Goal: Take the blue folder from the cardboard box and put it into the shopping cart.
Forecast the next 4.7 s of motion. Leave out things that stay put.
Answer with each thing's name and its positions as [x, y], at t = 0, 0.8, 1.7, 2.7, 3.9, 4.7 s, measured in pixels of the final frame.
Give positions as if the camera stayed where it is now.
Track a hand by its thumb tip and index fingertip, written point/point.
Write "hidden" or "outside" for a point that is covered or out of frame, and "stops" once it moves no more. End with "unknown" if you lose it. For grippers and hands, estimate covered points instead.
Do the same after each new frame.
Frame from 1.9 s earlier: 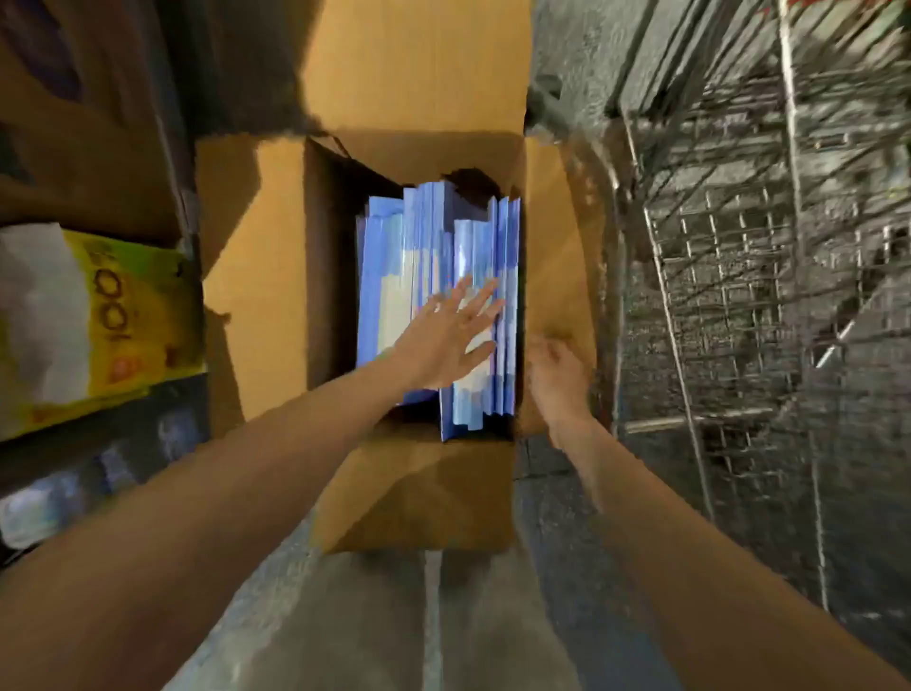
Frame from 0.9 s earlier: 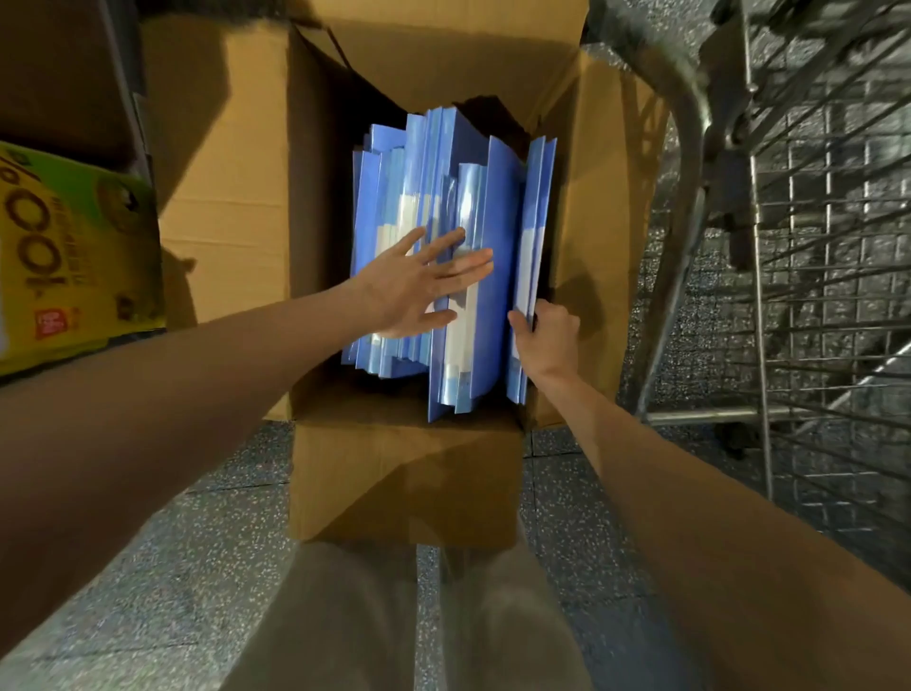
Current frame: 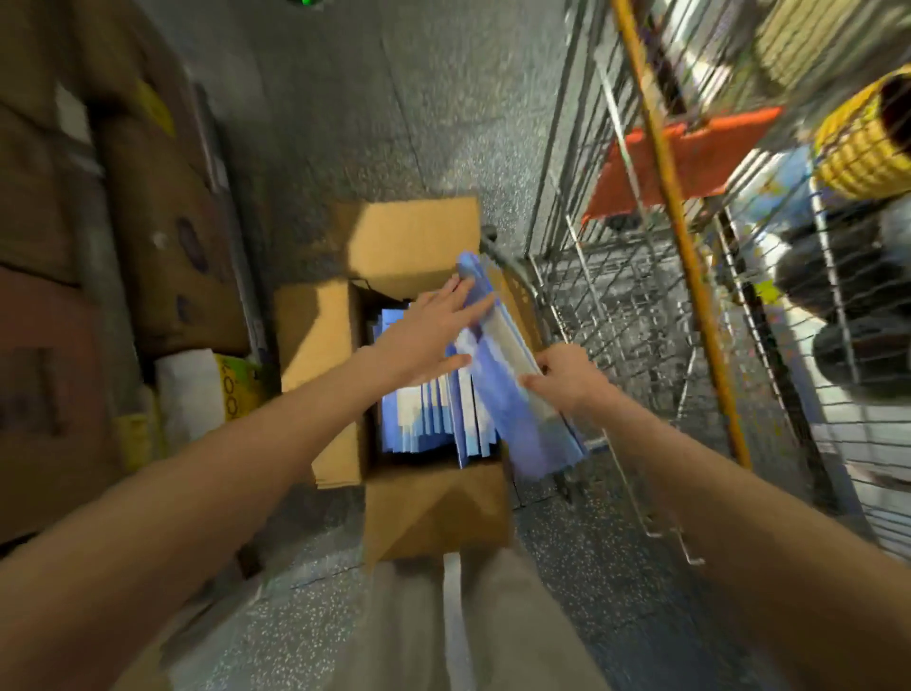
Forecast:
bunch of blue A4 folders: [515, 370] [622, 414] outside [702, 312] [652, 325] [652, 325]
left hand: [471, 357]/[489, 291] [718, 367]/[553, 321] outside [681, 252]/[641, 300] [769, 292]/[759, 311] [832, 516]/[820, 510]
right hand: [524, 378]/[549, 392] outside outside [813, 280]/[803, 285] [838, 327]/[818, 333] outside

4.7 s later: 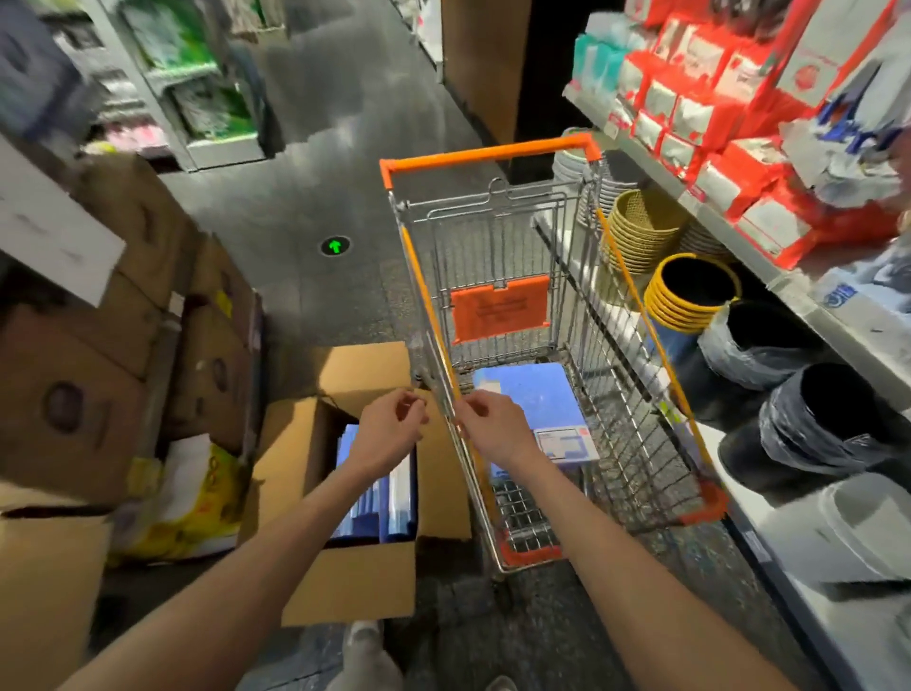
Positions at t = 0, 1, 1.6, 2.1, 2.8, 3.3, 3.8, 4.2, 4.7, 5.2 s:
bunch of blue A4 folders: hidden [389, 451] [389, 451] [387, 452] [390, 448] [365, 405] [286, 375] [207, 377] [265, 315] [539, 364]
left hand: [419, 401]/[426, 407] [359, 457]/[363, 438] [389, 491]/[394, 472] [375, 504]/[382, 474] [375, 489]/[383, 470] [342, 429]/[352, 388] [274, 368]/[289, 310] [208, 367]/[168, 347] [231, 284]/[230, 304] [471, 328]/[467, 351]
right hand: [459, 403]/[455, 421] [389, 452]/[392, 460] [406, 481]/[411, 483] [388, 482]/[408, 481] [401, 481]/[404, 482] [376, 433]/[384, 439] [273, 365]/[320, 366] [229, 361]/[246, 339] [349, 281]/[409, 215] [628, 386]/[629, 400]

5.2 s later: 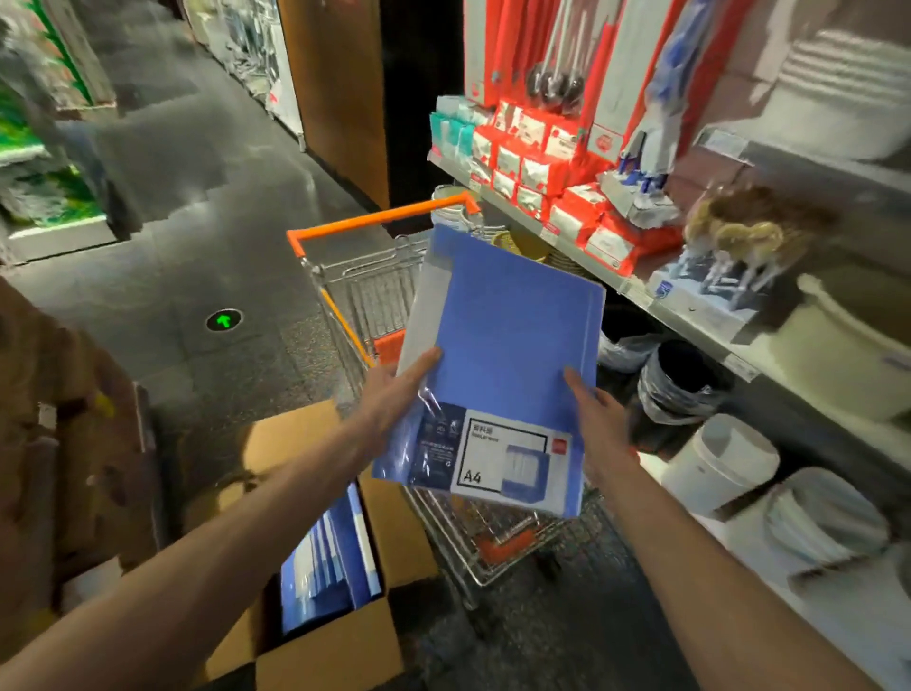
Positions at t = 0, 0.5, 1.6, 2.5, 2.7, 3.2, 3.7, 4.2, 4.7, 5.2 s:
bunch of blue A4 folders: [495, 373] [544, 385] [466, 422] [474, 430] stops
left hand: [439, 355]/[436, 376] [519, 341]/[507, 374] [442, 387]/[441, 421] [465, 395]/[459, 402] [474, 379]/[473, 380] [412, 456]/[414, 456] [306, 526]/[305, 527] [250, 524]/[255, 527] [288, 537]/[292, 541] [306, 556]/[305, 557]
right hand: [562, 374]/[564, 386] [624, 351]/[618, 370] [506, 381]/[509, 395] [511, 377]/[513, 381] [519, 379]/[518, 380] [457, 437]/[454, 452] [344, 490]/[355, 510] [299, 509]/[306, 523] [328, 536]/[359, 524] [336, 544]/[364, 532]

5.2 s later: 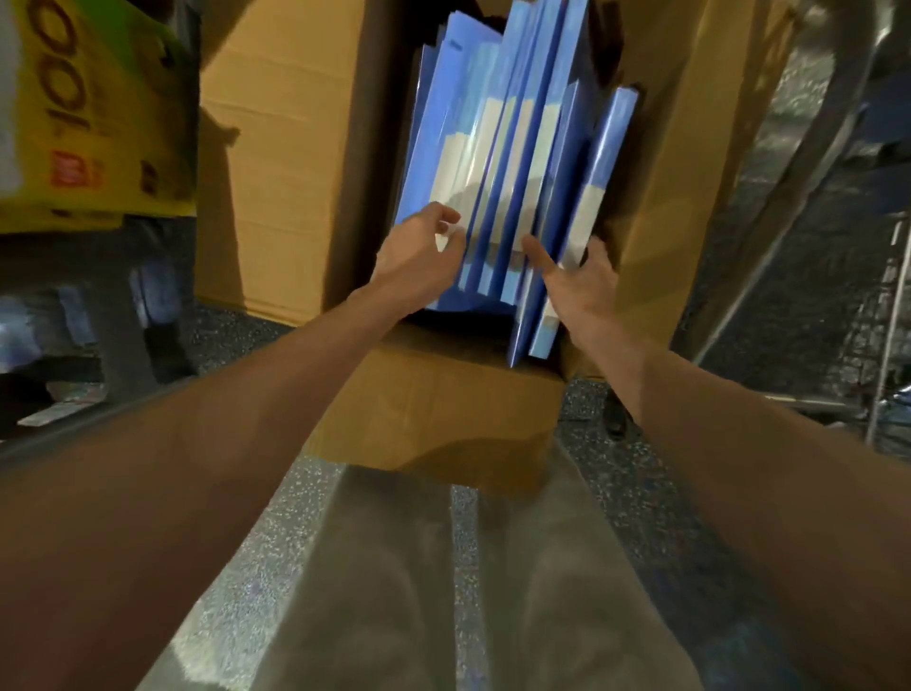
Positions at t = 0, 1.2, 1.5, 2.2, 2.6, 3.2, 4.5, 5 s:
bunch of blue A4 folders: [574, 221] [612, 241] [628, 238] [564, 337] [395, 157] hidden hidden outside
left hand: [463, 225]/[457, 216] [497, 198]/[502, 178] [571, 217]/outside [527, 281]/[527, 216] unknown
right hand: [530, 237]/[582, 235] [617, 258]/[621, 273] [660, 246]/[669, 270] [612, 383]/[608, 307] unknown

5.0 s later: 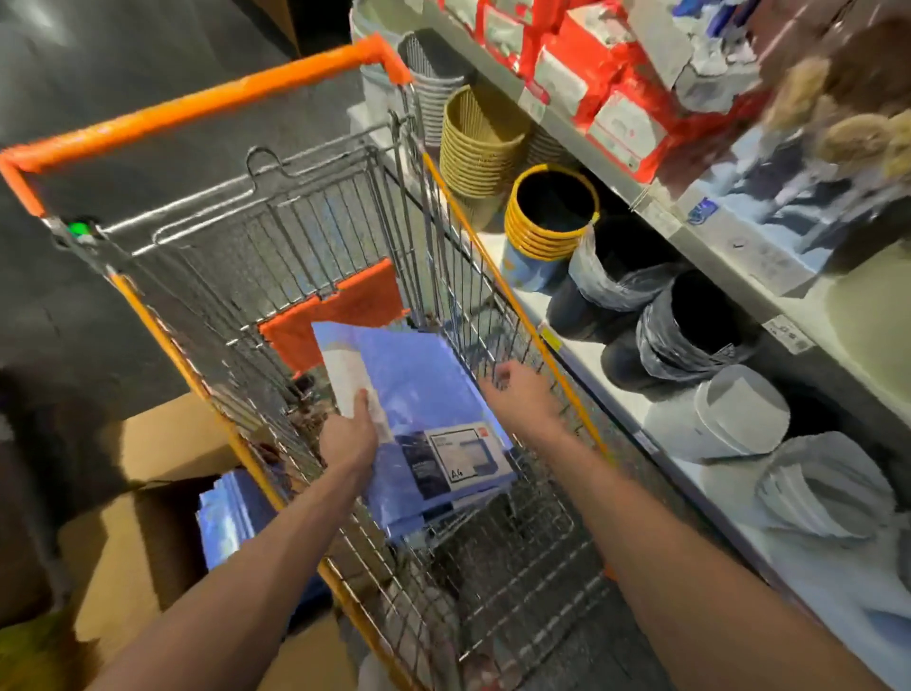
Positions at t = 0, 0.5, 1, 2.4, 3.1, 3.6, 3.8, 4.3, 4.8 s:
bunch of blue A4 folders: [268, 516] [268, 516] [268, 516] [268, 516] [268, 516] [268, 516] [268, 513] [299, 500] [281, 510]
left hand: [357, 389]/[353, 425] [384, 385]/[375, 414] [386, 408]/[379, 432] outside [108, 664]/[123, 663] [204, 608]/[213, 608] [217, 596]/[225, 595] [219, 600]/[226, 597] [186, 598]/[195, 597]
right hand: [484, 379]/[493, 379] [464, 405]/[473, 405] [467, 405]/[476, 401] outside [156, 637]/[179, 632] [231, 570]/[260, 563] [228, 563]/[269, 541] [272, 546]/[293, 528] [253, 548]/[266, 543]

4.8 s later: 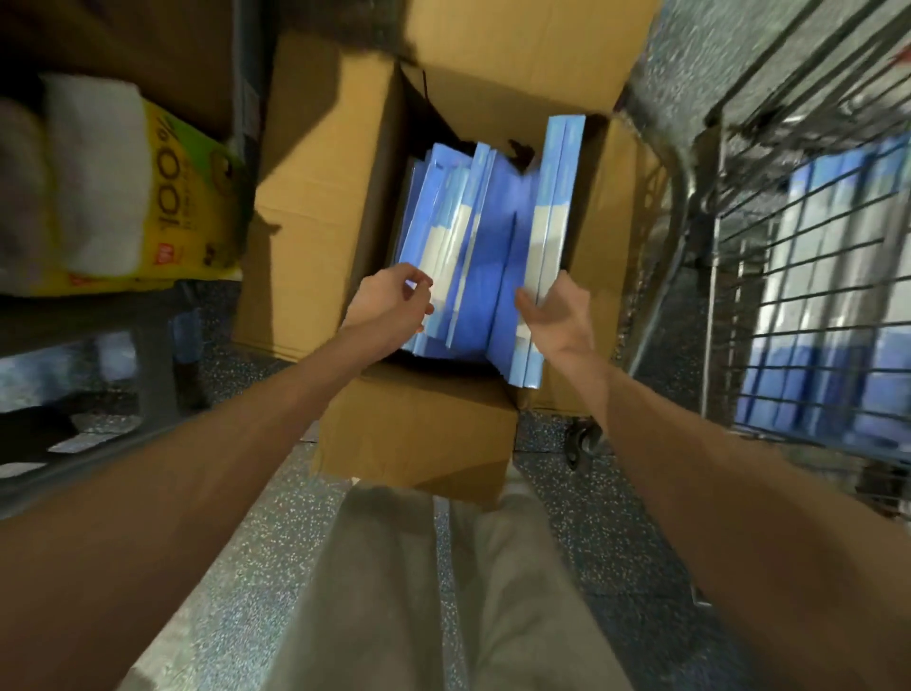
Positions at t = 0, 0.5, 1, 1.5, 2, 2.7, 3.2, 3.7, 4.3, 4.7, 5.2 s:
bunch of blue A4 folders: [541, 254] [548, 175] hidden hidden hidden outside outside outside outside stops
right hand: [525, 285]/[536, 289] [661, 319]/[696, 246] unknown

